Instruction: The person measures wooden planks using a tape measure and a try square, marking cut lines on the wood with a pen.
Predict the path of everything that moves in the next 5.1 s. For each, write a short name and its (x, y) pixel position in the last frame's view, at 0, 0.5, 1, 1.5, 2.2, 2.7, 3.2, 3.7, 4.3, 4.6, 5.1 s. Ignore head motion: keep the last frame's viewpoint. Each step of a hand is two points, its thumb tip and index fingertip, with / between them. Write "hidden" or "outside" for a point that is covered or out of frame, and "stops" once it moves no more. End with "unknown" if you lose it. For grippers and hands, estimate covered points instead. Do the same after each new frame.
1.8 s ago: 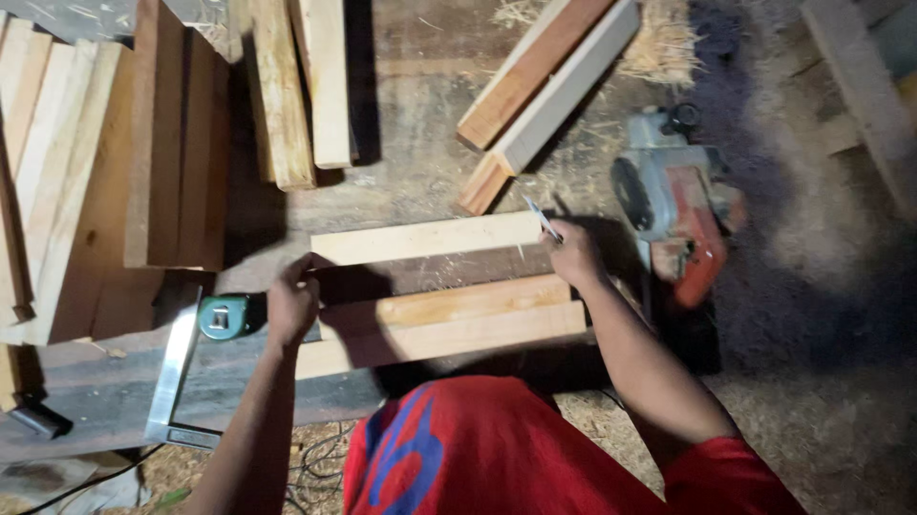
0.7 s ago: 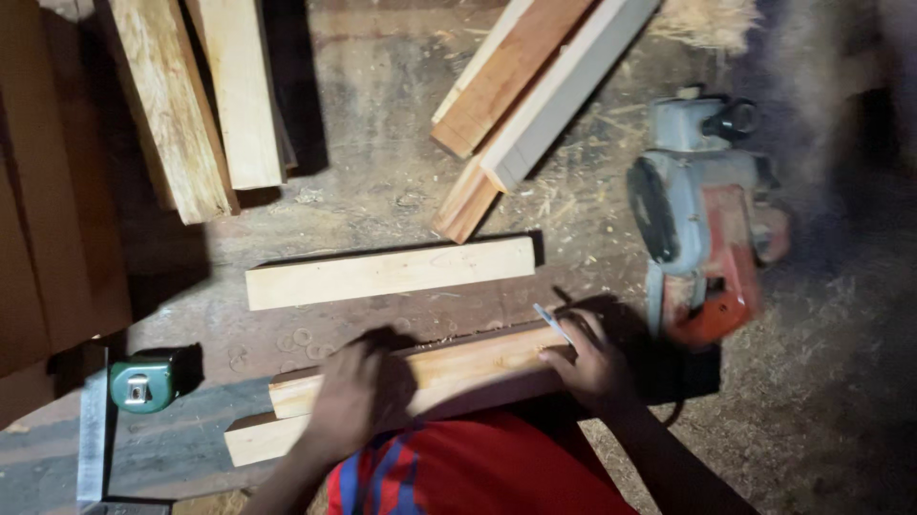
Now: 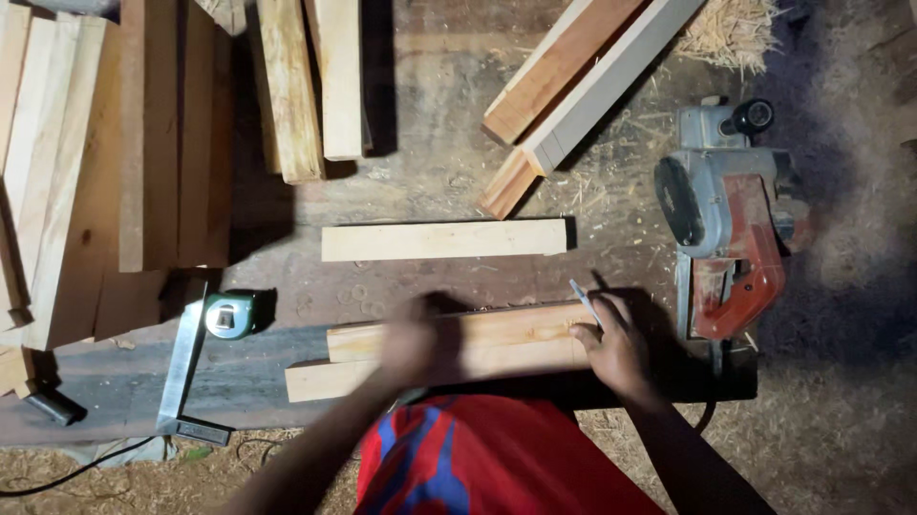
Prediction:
short pale wooden plank: (444, 240) (444, 240) (423, 259) (444, 302) (458, 290) (445, 275) (447, 272) (460, 246) (460, 246) (449, 247) (461, 262)
white pen: (586, 303) (585, 308) (553, 229) (571, 267) (585, 234) (575, 244) (619, 238) (571, 271) (511, 280) (525, 233) (521, 250)
left hand: (432, 323)/(427, 307) (330, 354)/(314, 326) (313, 275)/(305, 268) (339, 328)/(321, 307) (418, 277)/(424, 245) (423, 295)/(421, 254) (426, 298)/(426, 253) (461, 324)/(467, 294) (475, 325)/(487, 287) (471, 323)/(484, 288) (471, 325)/(490, 298)
right hand: (572, 328)/(591, 296) (573, 334)/(592, 302) (542, 250)/(557, 247) (567, 299)/(578, 288) (574, 250)/(582, 236) (562, 289)/(587, 264) (609, 248)/(621, 243) (568, 274)/(562, 255) (531, 298)/(514, 264) (537, 243)/(530, 220) (547, 262)/(525, 242)

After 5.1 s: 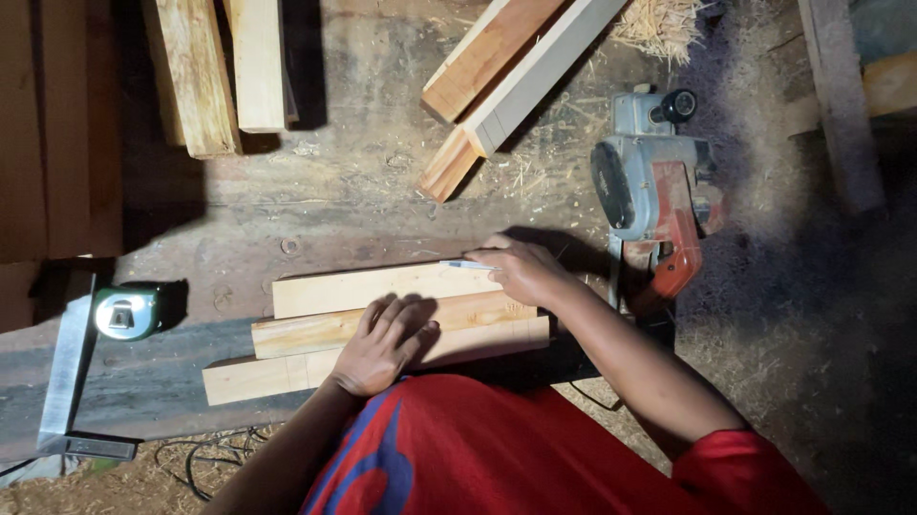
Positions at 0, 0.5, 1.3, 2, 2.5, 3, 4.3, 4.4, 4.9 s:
short pale wooden plank: (401, 285) (408, 304) (398, 307) (394, 304) (483, 284) (427, 291) (421, 291) (426, 288) (443, 305)
white pen: (467, 265) (483, 279) (487, 259) (583, 248) (510, 294) (563, 250) (505, 321) (506, 316) (528, 329)
left hand: (413, 350)/(434, 321) (426, 360)/(447, 338) (422, 359)/(440, 335) (258, 318)/(208, 302) (440, 330)/(392, 249) (412, 296)/(412, 253) (425, 315)/(410, 247) (427, 314)/(414, 248) (476, 320)/(446, 270)
right hand: (494, 278)/(471, 257) (506, 293)/(482, 270) (498, 289)/(489, 260) (545, 263)/(556, 261) (496, 306)/(496, 307) (548, 263)/(554, 249) (487, 336)/(483, 350) (491, 337)/(486, 347) (511, 345)/(505, 352)

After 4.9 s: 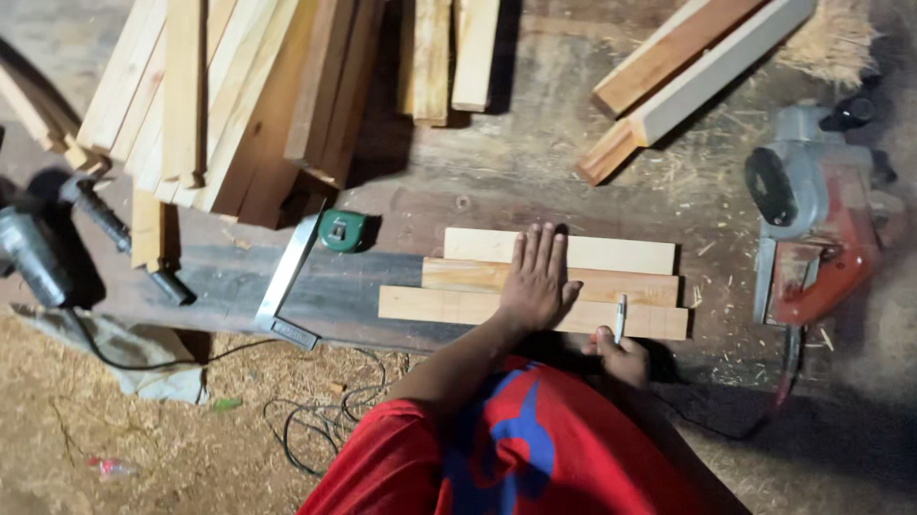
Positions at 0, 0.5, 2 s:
white pen: (620, 319) (625, 315) (605, 303)
metal try square: (287, 273) (287, 273) (627, 241)
left hand: (577, 281)/(555, 232) (579, 328)/(578, 276) (575, 324)/(594, 294)

